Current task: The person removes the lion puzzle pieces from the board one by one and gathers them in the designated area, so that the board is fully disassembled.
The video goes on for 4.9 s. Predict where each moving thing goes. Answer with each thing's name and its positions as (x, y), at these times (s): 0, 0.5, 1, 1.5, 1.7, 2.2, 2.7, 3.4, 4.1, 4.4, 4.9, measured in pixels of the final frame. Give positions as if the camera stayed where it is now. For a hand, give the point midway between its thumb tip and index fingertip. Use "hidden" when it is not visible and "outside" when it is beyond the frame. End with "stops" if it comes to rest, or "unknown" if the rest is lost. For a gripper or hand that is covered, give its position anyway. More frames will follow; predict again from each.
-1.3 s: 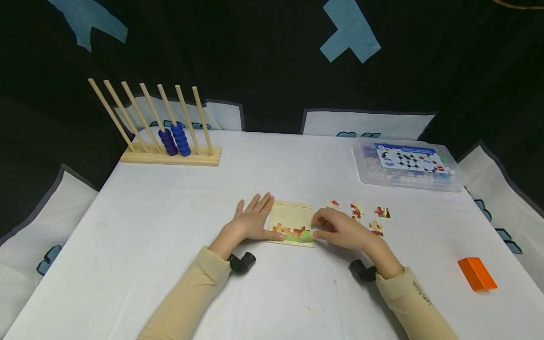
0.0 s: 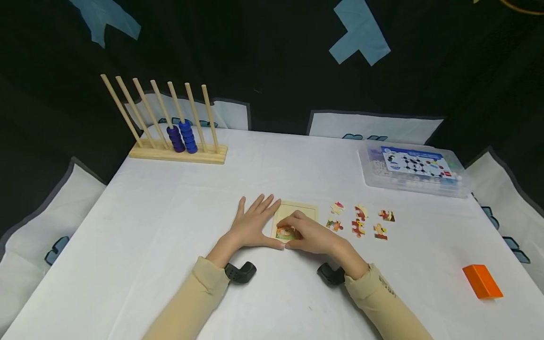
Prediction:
orange and green corner puzzle piece: (283, 231) (283, 232) (285, 230) (286, 229) (286, 229) (286, 230) (300, 229) (333, 255) stops
right hand: (275, 235) (275, 234) (277, 230) (279, 230) (279, 229) (281, 227) (296, 227) (327, 252) (296, 227) (287, 230) (287, 234)

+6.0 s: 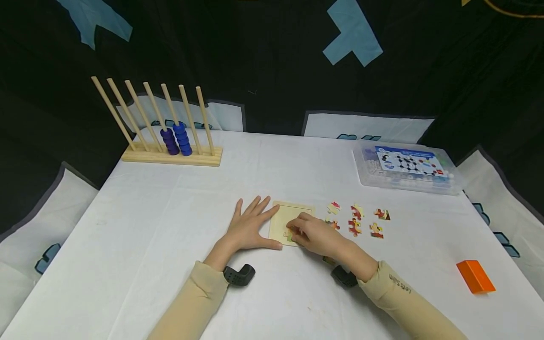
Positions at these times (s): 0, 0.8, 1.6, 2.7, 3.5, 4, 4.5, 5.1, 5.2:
light green and orange edge puzzle piece: (290, 234) (290, 233) (289, 233) (312, 226) (362, 256) (357, 255) hidden hidden hidden
right hand: (283, 232) (284, 231) (278, 234) (303, 226) (349, 258) (345, 253) (301, 233) (296, 238) (298, 239)

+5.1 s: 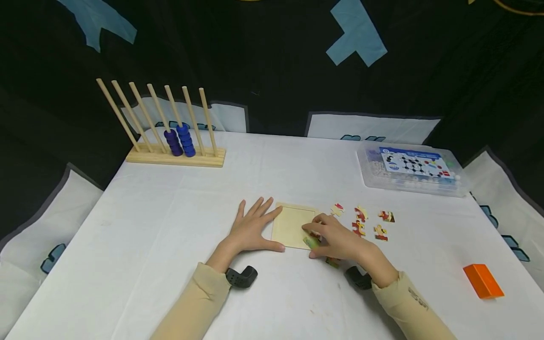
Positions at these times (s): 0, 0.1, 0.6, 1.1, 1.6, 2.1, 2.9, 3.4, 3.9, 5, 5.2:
green and red corner puzzle piece: (311, 241) (311, 241) (316, 242) (328, 238) (361, 240) (389, 250) (390, 255) stops
right hand: (298, 240) (301, 241) (306, 245) (319, 240) (350, 240) (376, 252) (377, 257) (373, 251) (354, 245) (386, 249) (384, 250)

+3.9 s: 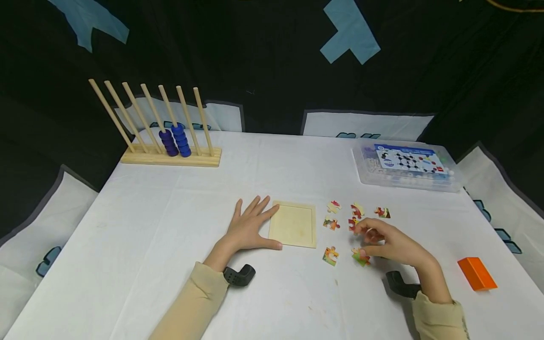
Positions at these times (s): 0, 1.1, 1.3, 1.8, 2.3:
right hand: (351, 242) (382, 245) (380, 246) (368, 238) (322, 212)

